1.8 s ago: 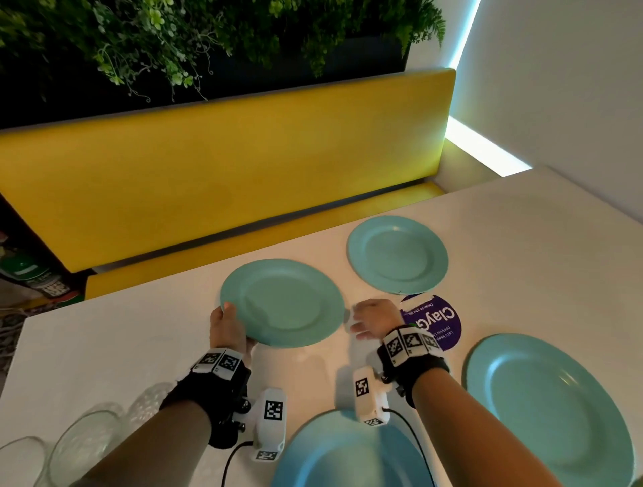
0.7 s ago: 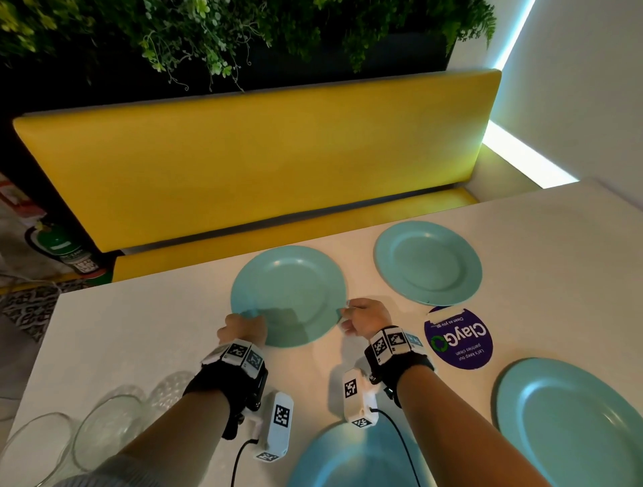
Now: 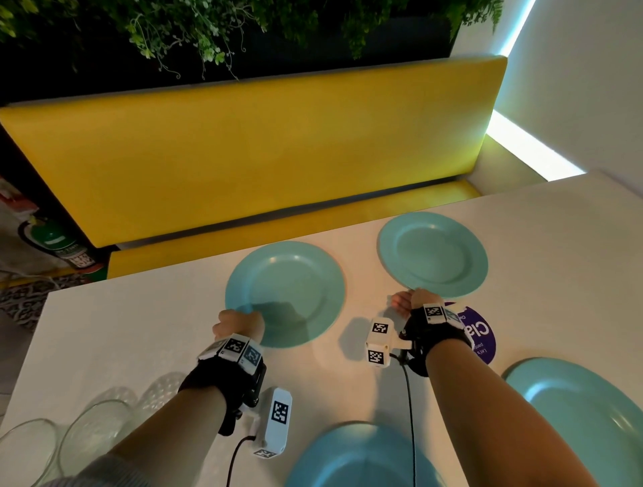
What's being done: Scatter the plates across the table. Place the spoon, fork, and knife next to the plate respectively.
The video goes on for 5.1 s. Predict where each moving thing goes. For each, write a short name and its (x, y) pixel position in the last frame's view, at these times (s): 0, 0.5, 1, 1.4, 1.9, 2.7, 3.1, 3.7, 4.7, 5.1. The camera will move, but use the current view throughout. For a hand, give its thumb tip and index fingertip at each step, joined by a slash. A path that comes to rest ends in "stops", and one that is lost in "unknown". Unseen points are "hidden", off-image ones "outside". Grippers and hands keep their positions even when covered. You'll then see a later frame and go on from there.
bunch of gold spoons and forks: hidden hidden hidden outside outside outside outside outside outside (304, 445)
left hand: (249, 318)/(231, 320) (252, 320)/(234, 321) (264, 363)/(245, 346) outside outside outside outside outside outside (308, 438)/(308, 471)
right hand: (410, 293)/(404, 291) (423, 295)/(412, 300) (407, 364)/(404, 376) outside outside outside outside outside outside outside

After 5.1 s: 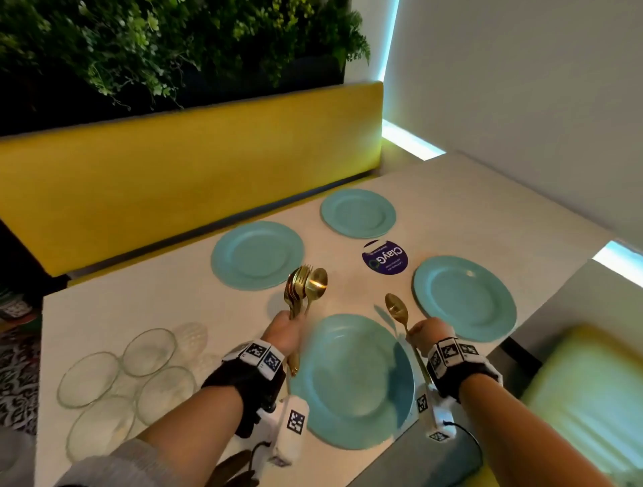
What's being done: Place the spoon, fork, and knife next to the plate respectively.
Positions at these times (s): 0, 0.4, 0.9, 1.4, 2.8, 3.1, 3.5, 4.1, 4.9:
bunch of gold spoons and forks: (299, 308) (311, 302) (314, 305) (302, 332) (377, 246) (379, 249) (377, 252) (372, 285) (343, 285)
gold fork: hidden hidden hidden hidden hidden hidden hidden (380, 275) (416, 315)
left hand: (301, 314)/(305, 325) (311, 310)/(317, 319) (314, 315)/(321, 323) (304, 341)/(313, 345) (378, 252)/(384, 256) (380, 254)/(384, 259) (378, 260)/(385, 261) (374, 295)/(380, 294) (345, 290)/(350, 290)
right hand: (412, 329)/(410, 329) (405, 337)/(403, 336) (397, 319)/(400, 330) (311, 339)/(308, 346) (491, 266)/(495, 274) (484, 269)/(489, 277) (487, 264)/(484, 267) (380, 294)/(379, 299) (417, 310)/(423, 318)

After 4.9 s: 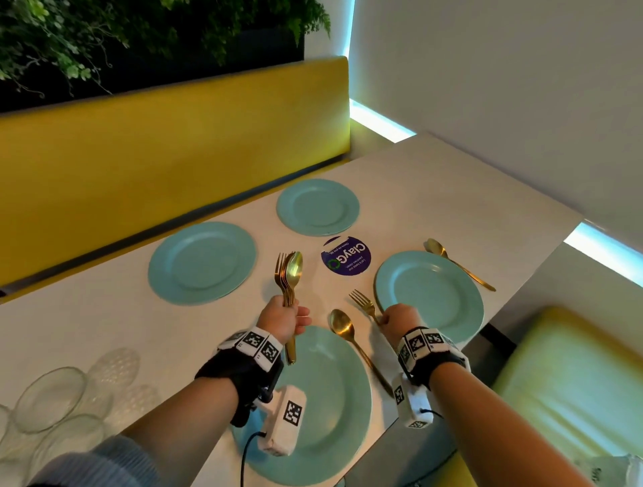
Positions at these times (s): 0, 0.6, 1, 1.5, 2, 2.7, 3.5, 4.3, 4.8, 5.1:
bunch of gold spoons and forks: (289, 297) (290, 297) (287, 300) (280, 308) (273, 315) (265, 317) (274, 233) (267, 216) (263, 219) (264, 221)
gold spoon: (359, 348) (359, 348) (359, 348) (355, 350) (355, 346) (348, 335) (341, 323) hidden hidden hidden
gold spoon: hidden hidden hidden hidden hidden (285, 302) (337, 232) (365, 196) (349, 185) (347, 183)
left hand: (293, 302)/(299, 302) (294, 302)/(300, 302) (291, 304)/(295, 303) (284, 315)/(290, 315) (278, 321)/(283, 320) (268, 321)/(277, 330) (277, 237)/(283, 237) (269, 222)/(276, 218) (264, 226)/(271, 221) (266, 227)/(273, 223)
right hand: (377, 316)/(384, 323) (389, 316)/(391, 320) (376, 323)/(377, 325) (358, 347)/(353, 349) (356, 339)/(354, 340) (276, 325)/(271, 324) (345, 227)/(344, 233) (370, 212)/(369, 206) (352, 191)/(362, 193) (349, 188)/(362, 190)

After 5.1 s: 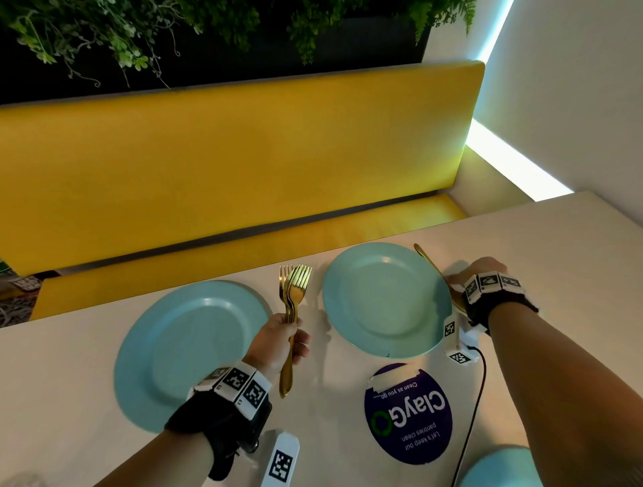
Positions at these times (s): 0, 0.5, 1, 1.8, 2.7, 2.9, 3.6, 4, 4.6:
bunch of gold spoons and forks: (291, 316) (292, 322) (298, 326) (255, 333) (214, 326) (217, 325) (212, 332) (217, 336) (217, 346)
gold fork: hidden hidden hidden (309, 354) (311, 315) (317, 306) (321, 302) (316, 285) (316, 285)
left hand: (292, 325)/(303, 324) (294, 329)/(305, 329) (302, 330)/(309, 332) (260, 333)/(267, 338) (221, 327)/(228, 332) (223, 329)/(230, 331) (218, 333)/(223, 337) (225, 336)/(229, 343) (238, 357)/(234, 353)
right hand: (443, 278)/(464, 287) (442, 274)/(463, 285) (401, 256)/(414, 258) (312, 340)/(313, 346) (308, 322)/(323, 324) (312, 313)/(322, 317) (322, 308)/(328, 313) (285, 299)/(303, 295) (222, 340)/(220, 342)

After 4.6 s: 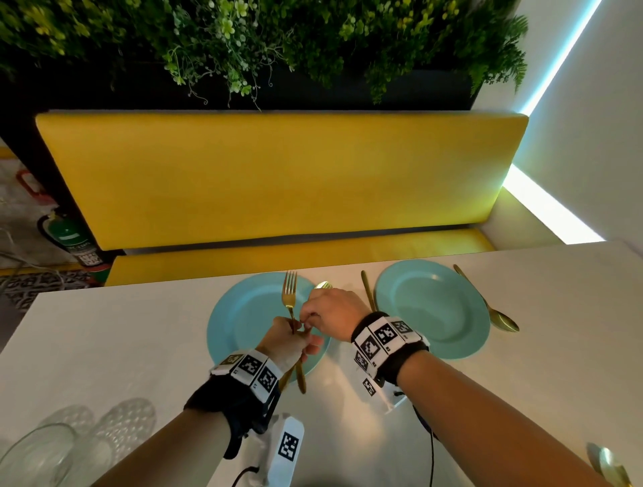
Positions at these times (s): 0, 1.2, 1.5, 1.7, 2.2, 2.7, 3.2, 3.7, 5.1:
bunch of gold spoons and forks: (294, 323) (275, 322) (270, 322) (269, 322) (266, 324) (270, 337) (208, 420) (154, 456) hidden
gold spoon: (311, 313) (351, 314) (341, 321) (339, 315) (333, 312) stops
gold fork: hidden hidden hidden hidden hidden hidden (237, 410) (166, 477) (199, 330)
left hand: (313, 333)/(306, 332) (276, 325)/(282, 325) (270, 326)/(279, 325) (270, 328)/(276, 325) (268, 329)/(274, 326) (271, 347)/(280, 344) (212, 443)/(220, 453) (160, 479)/outside (119, 325)/(128, 327)
right hand: (306, 316)/(300, 319) (357, 312)/(365, 313) (345, 317)/(351, 323) (347, 311)/(352, 316) (343, 310)/(349, 313) (350, 301)/(362, 304) (233, 438)/(233, 413) (168, 470)/(176, 459) (204, 328)/(212, 328)

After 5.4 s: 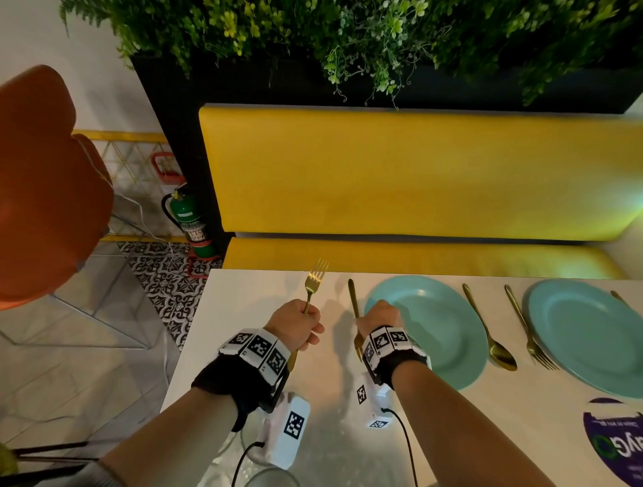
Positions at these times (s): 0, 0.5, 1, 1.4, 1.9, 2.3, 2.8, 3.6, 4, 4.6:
gold fork: (306, 306) (318, 322) outside outside outside outside outside outside outside outside
left hand: (314, 312)/(319, 314) (324, 317)/(333, 324) (388, 452)/(396, 480) outside outside outside outside outside outside outside
right hand: (361, 320)/(370, 318) (361, 322)/(369, 329) (383, 457)/outside outside outside outside outside outside outside outside

